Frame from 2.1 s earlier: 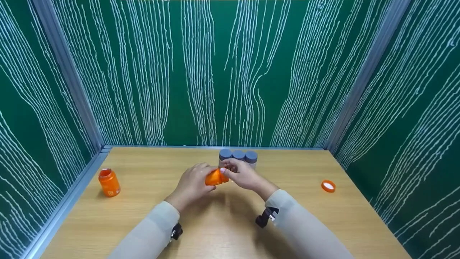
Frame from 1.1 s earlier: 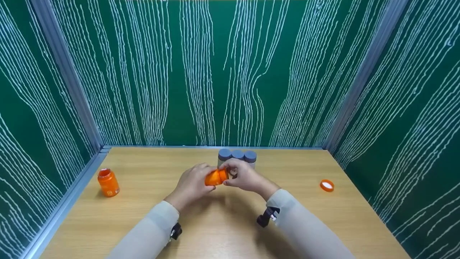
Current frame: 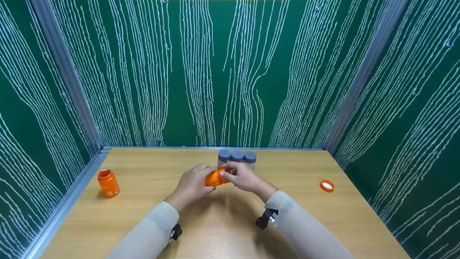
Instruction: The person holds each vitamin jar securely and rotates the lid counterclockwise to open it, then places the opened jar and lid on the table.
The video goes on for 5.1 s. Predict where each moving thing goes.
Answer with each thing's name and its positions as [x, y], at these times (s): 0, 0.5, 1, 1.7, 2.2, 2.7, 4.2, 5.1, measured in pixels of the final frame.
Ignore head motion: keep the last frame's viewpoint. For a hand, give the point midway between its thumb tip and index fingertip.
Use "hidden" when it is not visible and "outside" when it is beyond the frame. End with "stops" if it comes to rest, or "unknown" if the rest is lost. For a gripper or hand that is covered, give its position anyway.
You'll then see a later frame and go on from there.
orange vitamin jar: [213, 178] [213, 179] [213, 179] [191, 179] [163, 186] [153, 188] stops
orange jar lid: [224, 176] [223, 175] [226, 174] [245, 170] [277, 169] [297, 178] hidden [300, 185]
left hand: [226, 178] [226, 178] [226, 178] [202, 179] [174, 179] [163, 184] [219, 152] [233, 157]
right hand: [229, 171] [230, 175] [232, 175] [252, 169] [283, 165] [304, 176] [279, 157] [247, 153]

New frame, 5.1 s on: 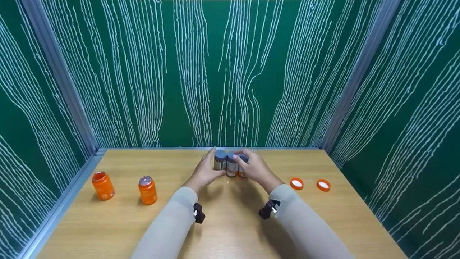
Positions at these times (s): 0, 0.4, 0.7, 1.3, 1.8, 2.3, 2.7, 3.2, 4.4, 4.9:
white-labelled vitamin jar: [220, 165] [219, 165] [218, 166] [219, 176] [217, 174] [213, 170] [210, 173] [209, 177] stops
gray jar lid with orange rim: [221, 155] [220, 155] [218, 157] [219, 164] [220, 166] [221, 165] [219, 170] [220, 175] stops
left hand: [229, 158] [230, 160] [230, 157] [230, 168] [228, 170] [225, 169] [222, 173] [221, 176] stops
right hand: [243, 153] [241, 155] [240, 157] [239, 157] [241, 157] [238, 155] [232, 156] [226, 166] [225, 173] [225, 175]

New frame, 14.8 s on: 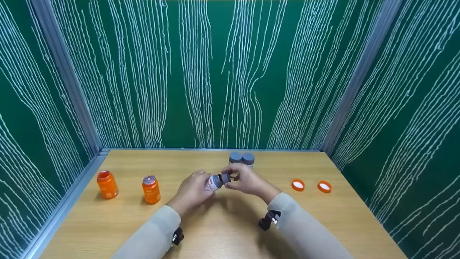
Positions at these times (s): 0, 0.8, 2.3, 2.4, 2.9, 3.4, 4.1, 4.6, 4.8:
white-labelled vitamin jar: [213, 183] [194, 175] [186, 165] stops
gray jar lid with orange rim: [226, 178] [260, 161] [279, 176] [279, 176] hidden hidden [280, 176] stops
white-labelled vitamin jar with gray lid: [235, 158] [235, 158] [235, 158] [235, 158] [235, 158] [235, 158] [235, 164] [232, 168] [229, 170]
left hand: [224, 184] [205, 176] [195, 168] [194, 168] [205, 169] [223, 167] [232, 171] [232, 174] [230, 175]
right hand: [233, 178] [268, 159] [288, 177] [287, 175] [280, 159] [256, 153] [243, 157] [239, 160] [236, 163]

